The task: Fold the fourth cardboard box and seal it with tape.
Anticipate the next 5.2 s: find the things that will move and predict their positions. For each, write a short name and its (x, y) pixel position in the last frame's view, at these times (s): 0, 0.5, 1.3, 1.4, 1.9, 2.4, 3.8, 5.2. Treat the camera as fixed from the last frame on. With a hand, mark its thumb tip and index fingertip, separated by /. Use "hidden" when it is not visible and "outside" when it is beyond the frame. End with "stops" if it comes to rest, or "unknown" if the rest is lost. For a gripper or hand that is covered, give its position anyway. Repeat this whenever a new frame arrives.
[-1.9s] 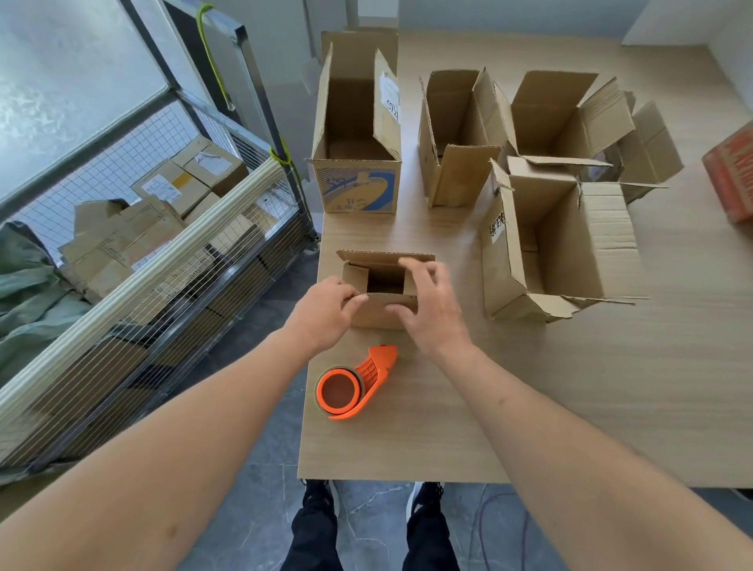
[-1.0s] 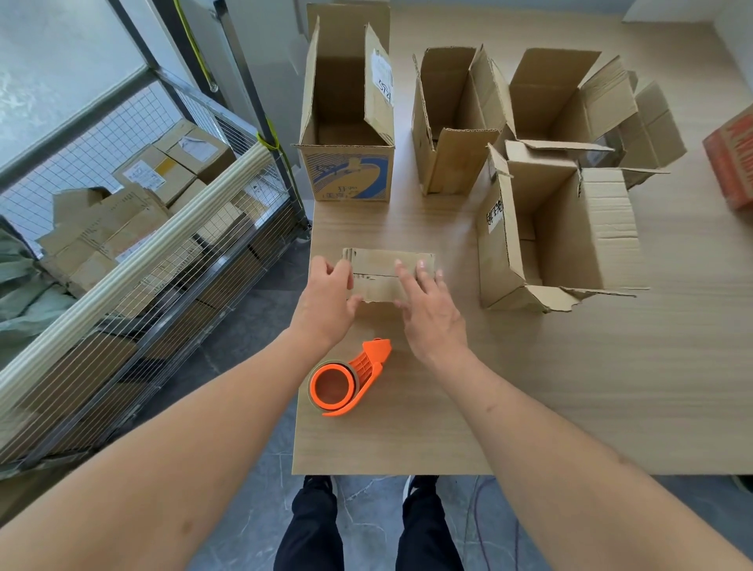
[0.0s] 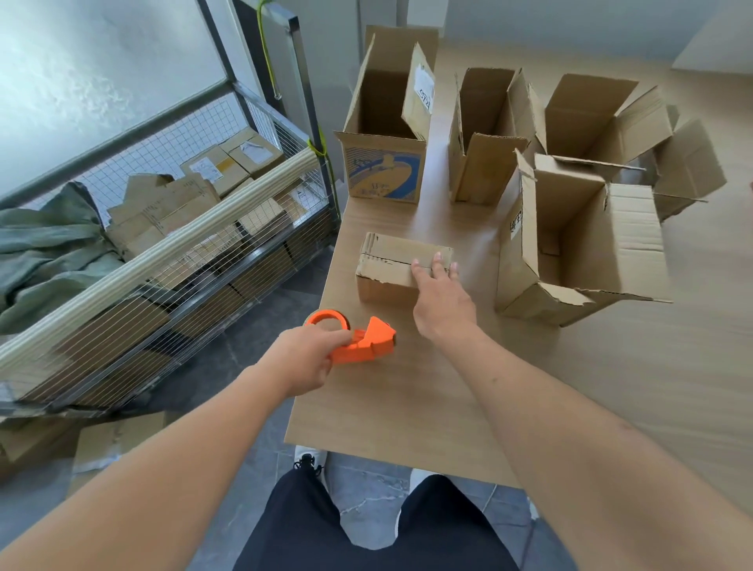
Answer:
small cardboard box: (401, 267) (394, 264) (411, 258) (413, 255) (417, 253) (412, 253) (407, 258) (406, 262)
orange tape dispenser: (351, 338) (360, 273) (370, 254) (371, 255) (375, 253) (379, 251) (362, 230) (373, 224)
left hand: (323, 359)/(347, 346) (323, 286)/(337, 288) (329, 263)/(345, 265) (333, 264)/(348, 265) (335, 259)/(349, 261) (366, 267)/(365, 256) (365, 222)/(395, 202) (380, 223)/(403, 205)
right hand: (439, 299)/(417, 257) (431, 279)/(418, 260) (411, 268)/(413, 255) (412, 266)/(412, 259) (421, 254)/(419, 266) (423, 259)/(423, 268) (447, 257)/(444, 263) (448, 259)/(448, 260)

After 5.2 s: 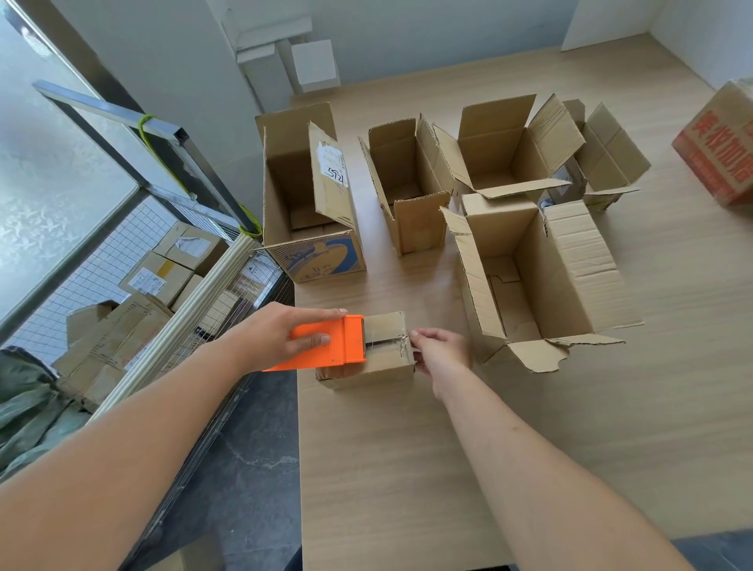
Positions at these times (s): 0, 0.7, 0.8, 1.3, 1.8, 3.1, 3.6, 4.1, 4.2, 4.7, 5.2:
small cardboard box: (371, 350) (365, 352) (366, 353) (367, 353) (362, 357) (344, 358) (343, 360) (348, 357) stops
orange tape dispenser: (320, 343) (317, 343) (318, 343) (319, 344) (316, 347) (246, 393) (260, 395) (270, 403) (262, 408) (251, 415) (273, 414)
left hand: (328, 335)/(346, 305) (327, 335)/(345, 306) (328, 335)/(345, 306) (328, 335)/(346, 307) (324, 336)/(339, 307) (256, 376)/(269, 347) (271, 377)/(284, 349) (277, 386)/(287, 355) (268, 392)/(278, 361) (257, 401)/(266, 368) (285, 390)/(293, 364)
right hand: (411, 332)/(412, 334) (414, 330)/(410, 354) (413, 331)/(409, 355) (410, 337)/(413, 335) (383, 330)/(402, 308) (382, 337)/(395, 310) (383, 335)/(393, 307) (314, 367)/(357, 319) (315, 364)/(357, 319) (317, 368)/(357, 320) (317, 371)/(354, 321)

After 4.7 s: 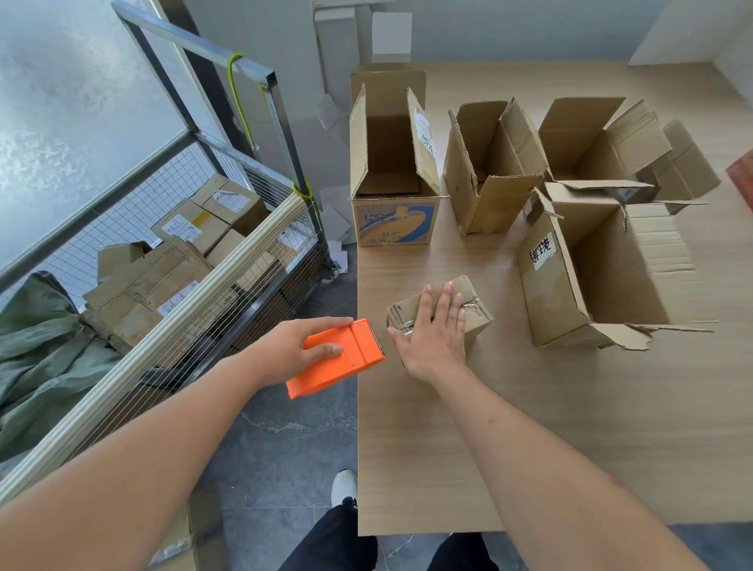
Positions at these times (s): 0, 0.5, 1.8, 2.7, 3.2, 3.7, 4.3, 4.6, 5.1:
small cardboard box: (439, 316) (440, 316) (442, 315) (454, 323) (466, 355) stops
orange tape dispenser: (335, 358) (349, 362) (359, 361) (361, 370) (374, 336) (394, 326) (407, 339) (416, 345) (405, 346)
left hand: (342, 345)/(352, 317) (366, 340)/(370, 318) (379, 331)/(375, 319) (356, 378)/(362, 341) (349, 364)/(390, 336) (363, 355)/(411, 336) (365, 363)/(425, 355) (379, 363)/(438, 359) (375, 372)/(422, 349)
right hand: (391, 325)/(434, 286) (392, 329)/(432, 286) (396, 329)/(431, 287) (441, 357)/(427, 304) (459, 336)/(434, 319) (429, 317)/(425, 307) (414, 349)/(423, 329) (424, 342)/(428, 324) (450, 331)/(436, 310)

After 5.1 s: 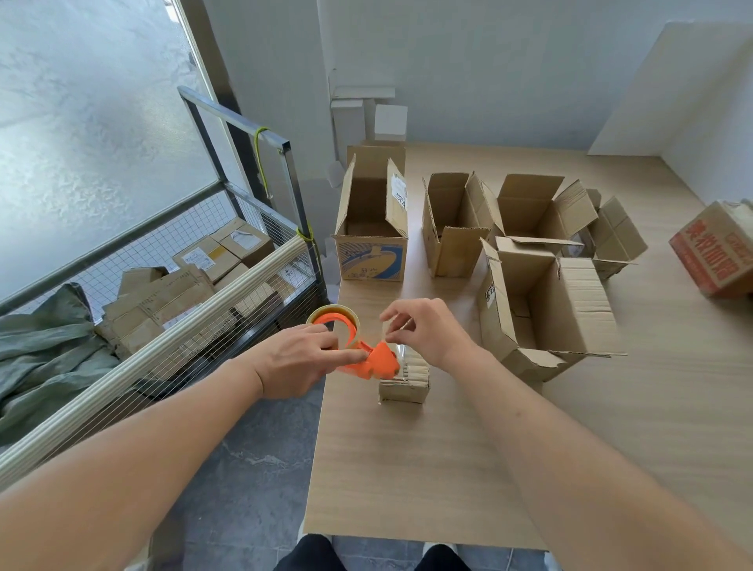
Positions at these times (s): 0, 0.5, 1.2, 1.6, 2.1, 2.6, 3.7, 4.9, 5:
small cardboard box: (406, 363) (406, 363) (406, 363) (406, 363) (406, 363) (406, 363) (406, 356) (406, 347) (406, 348)
orange tape dispenser: (353, 346) (365, 378) (333, 392) (335, 394) (338, 389) (342, 387) (343, 389) (327, 393) (330, 393)
left hand: (328, 367)/(365, 348) (358, 383)/(384, 349) (328, 390)/(352, 358) (333, 392)/(356, 363) (339, 385)/(361, 359) (343, 381)/(368, 358) (345, 386)/(368, 360) (329, 386)/(346, 361) (335, 385)/(351, 359)
right hand: (392, 338)/(382, 320) (406, 361)/(402, 340) (433, 391)/(439, 384) (428, 390)/(437, 384) (424, 389)/(439, 381) (420, 386)/(443, 384) (425, 392)/(429, 384) (407, 387)/(414, 390) (400, 383)/(408, 387)

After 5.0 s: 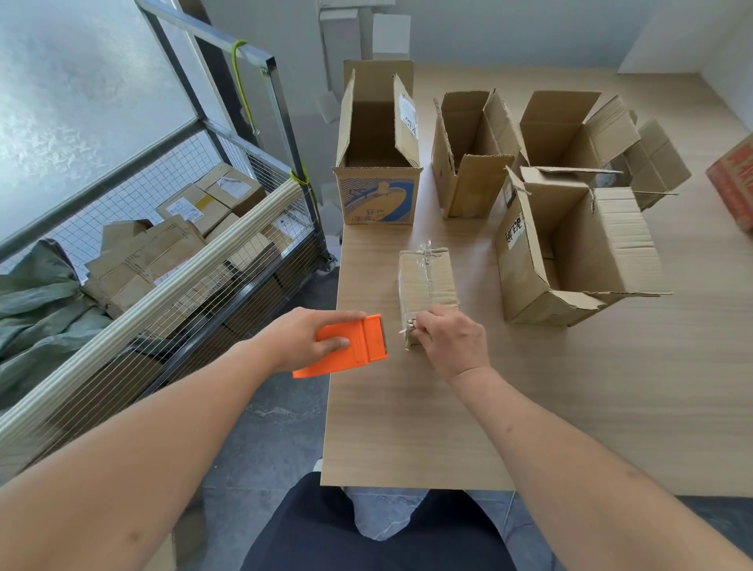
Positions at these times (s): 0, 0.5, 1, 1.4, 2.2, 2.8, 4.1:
orange tape dispenser: (342, 345) (380, 343) (375, 332) (339, 294) (340, 298) (350, 297) (362, 288)
left hand: (347, 337)/(364, 308) (394, 322)/(390, 318) (382, 314)/(382, 299) (339, 285)/(327, 258) (328, 302)/(344, 273) (330, 311)/(359, 288) (323, 311)/(367, 303)
right hand: (418, 332)/(427, 336) (413, 320)/(415, 320) (418, 330)/(413, 308) (442, 335)/(432, 299) (412, 319)/(416, 293) (413, 320)/(425, 301) (410, 288)/(403, 279)

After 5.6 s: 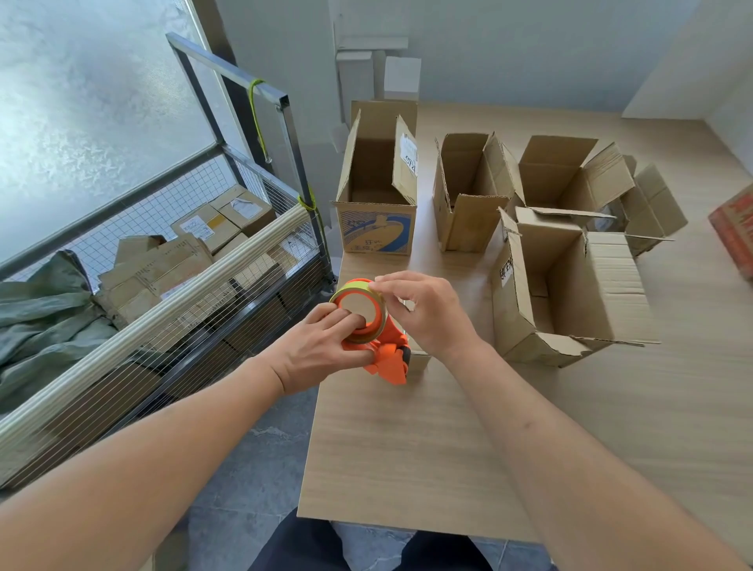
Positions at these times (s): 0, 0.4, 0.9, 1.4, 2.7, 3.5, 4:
orange tape dispenser: (373, 332) (371, 338) (364, 341) (331, 329) (354, 367) (339, 357) (342, 357)
left hand: (343, 342)/(371, 348) (335, 344)/(367, 354) (323, 349)/(356, 359) (294, 345)/(325, 340) (351, 360)/(367, 330) (334, 350)/(350, 324) (339, 350)/(354, 324)
right hand: (387, 293)/(373, 281) (385, 296)/(375, 287) (371, 295)/(366, 292) (385, 301)/(371, 294) (436, 355)/(437, 361) (431, 354)/(432, 357) (430, 354)/(434, 352)

